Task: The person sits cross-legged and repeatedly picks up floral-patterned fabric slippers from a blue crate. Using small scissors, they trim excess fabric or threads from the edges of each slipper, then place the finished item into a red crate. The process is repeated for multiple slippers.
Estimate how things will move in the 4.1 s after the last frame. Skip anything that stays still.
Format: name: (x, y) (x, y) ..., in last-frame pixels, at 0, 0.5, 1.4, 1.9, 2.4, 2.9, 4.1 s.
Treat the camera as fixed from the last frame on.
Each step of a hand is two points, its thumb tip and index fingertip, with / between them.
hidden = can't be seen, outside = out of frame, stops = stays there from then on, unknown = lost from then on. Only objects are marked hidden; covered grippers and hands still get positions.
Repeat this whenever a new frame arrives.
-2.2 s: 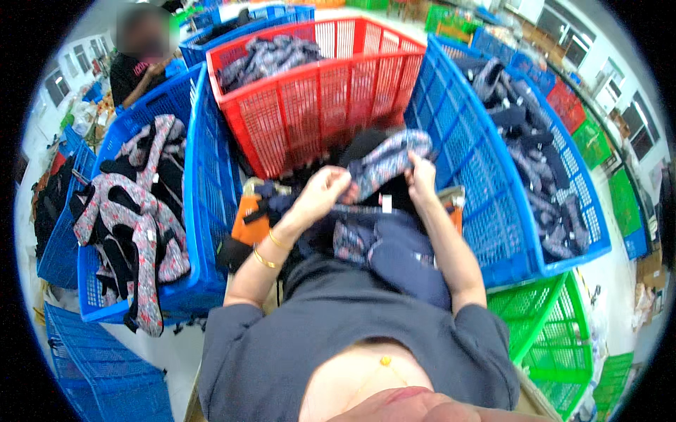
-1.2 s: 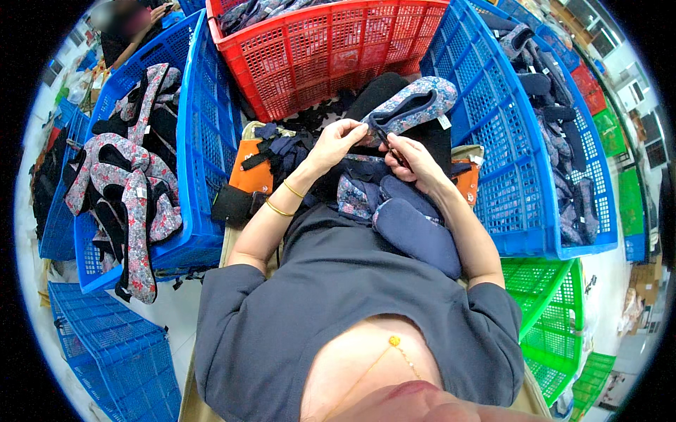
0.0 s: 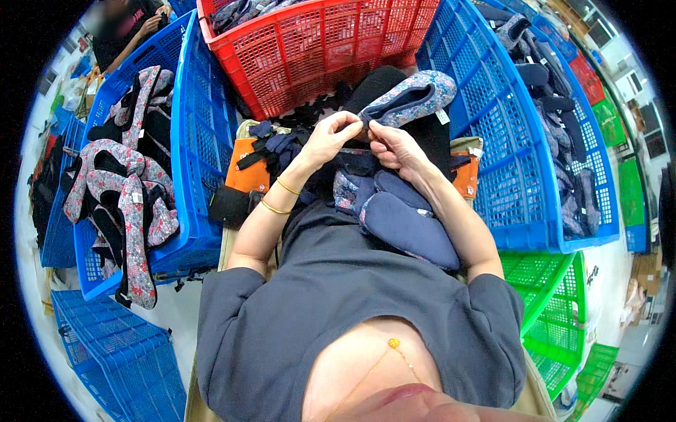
floral slipper with navy sole: (409, 100) (405, 104) (390, 72) hidden hidden hidden hidden
floral slipper with navy sole: (357, 162) (357, 162) (357, 162) (357, 162) (395, 102) (399, 94) (392, 68)
small scissors: (375, 134) (411, 122) (471, 104) (449, 121) stops
left hand: (360, 125)/(363, 126) (312, 100)/(295, 79) (343, 104)/(354, 91) outside (296, 75)/(313, 82) (383, 115)/(382, 103) (334, 86)/(336, 93)
right hand: (375, 122)/(373, 137) (402, 115)/(390, 125) (456, 101)/(456, 102) (430, 130)/(430, 126) (435, 122)/(434, 114) (435, 118)/(438, 111) (438, 114)/(448, 99)

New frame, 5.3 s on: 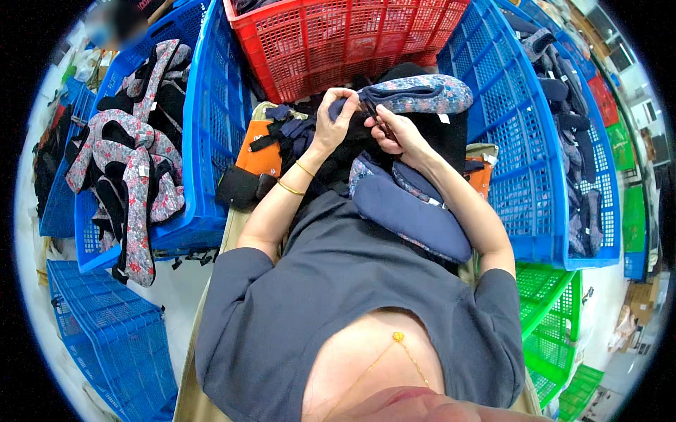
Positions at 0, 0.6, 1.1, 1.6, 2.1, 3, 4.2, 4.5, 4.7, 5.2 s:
floral slipper with navy sole: (414, 96) (413, 96) (417, 95) (403, 75) (378, 60) (405, 70) hidden hidden hidden hidden
floral slipper with navy sole: (418, 183) (418, 183) (418, 183) (418, 183) (418, 183) (418, 183) (522, 92) (444, 81) (437, 85) (429, 93)
small scissors: (379, 121) (375, 114) (407, 112) (500, 117) (484, 111) (485, 63) (560, 129) (485, 122) (489, 127) (495, 106)
left hand: (356, 98)/(353, 97) (356, 102)/(355, 101) (339, 86)/(321, 65) (373, 83)/(380, 83) (361, 91)/(377, 91) (382, 89)/(401, 94) (408, 155)/(417, 142) (388, 95)/(409, 96) (385, 98)/(393, 83) (352, 73)/(366, 64)
right hand: (381, 107)/(370, 126) (374, 97)/(365, 114) (405, 113)/(401, 118) (486, 110)/(487, 116) (475, 100)/(467, 103) (499, 59)/(483, 57) (545, 109)/(543, 119) (498, 103)/(486, 103) (503, 111)/(486, 107) (479, 97)/(477, 98)

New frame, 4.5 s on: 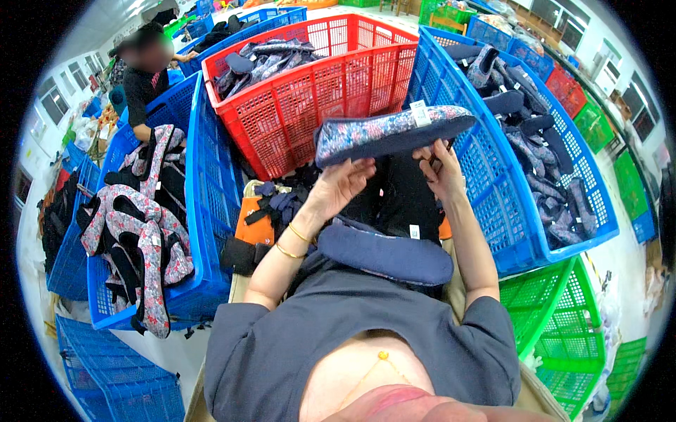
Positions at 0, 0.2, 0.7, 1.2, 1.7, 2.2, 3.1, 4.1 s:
floral slipper with navy sole: (393, 134) (391, 138) (393, 146) (391, 146) (397, 146) (398, 149) (392, 147) (394, 156)
small scissors: (434, 158) (443, 162) (450, 140) (410, 153) (363, 170) (356, 168) (440, 150) hidden
left hand: (347, 158)/(367, 155) (346, 162)/(352, 147) (320, 145)/(330, 134) (350, 157)/(348, 155) (346, 154)/(349, 155) (342, 154)/(344, 153) (353, 152)/(353, 138) (334, 158)/(346, 159)
right hand: (441, 138)/(432, 142) (451, 143)/(435, 145) (434, 137)/(433, 139) (416, 137)/(413, 139) (365, 159)/(355, 175) (359, 154)/(349, 171) (429, 149)/(427, 153) (439, 156)/(436, 158)

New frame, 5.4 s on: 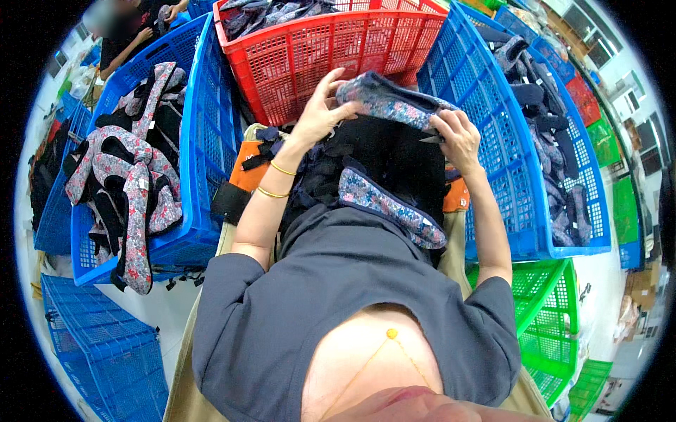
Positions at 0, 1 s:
floral slipper with navy sole: (399, 103) (402, 117)
small scissors: (432, 138) (373, 139)
left hand: (355, 100)/(347, 77) (356, 116)/(356, 115)
right hand: (439, 131)/(434, 117) (376, 131)/(364, 146)

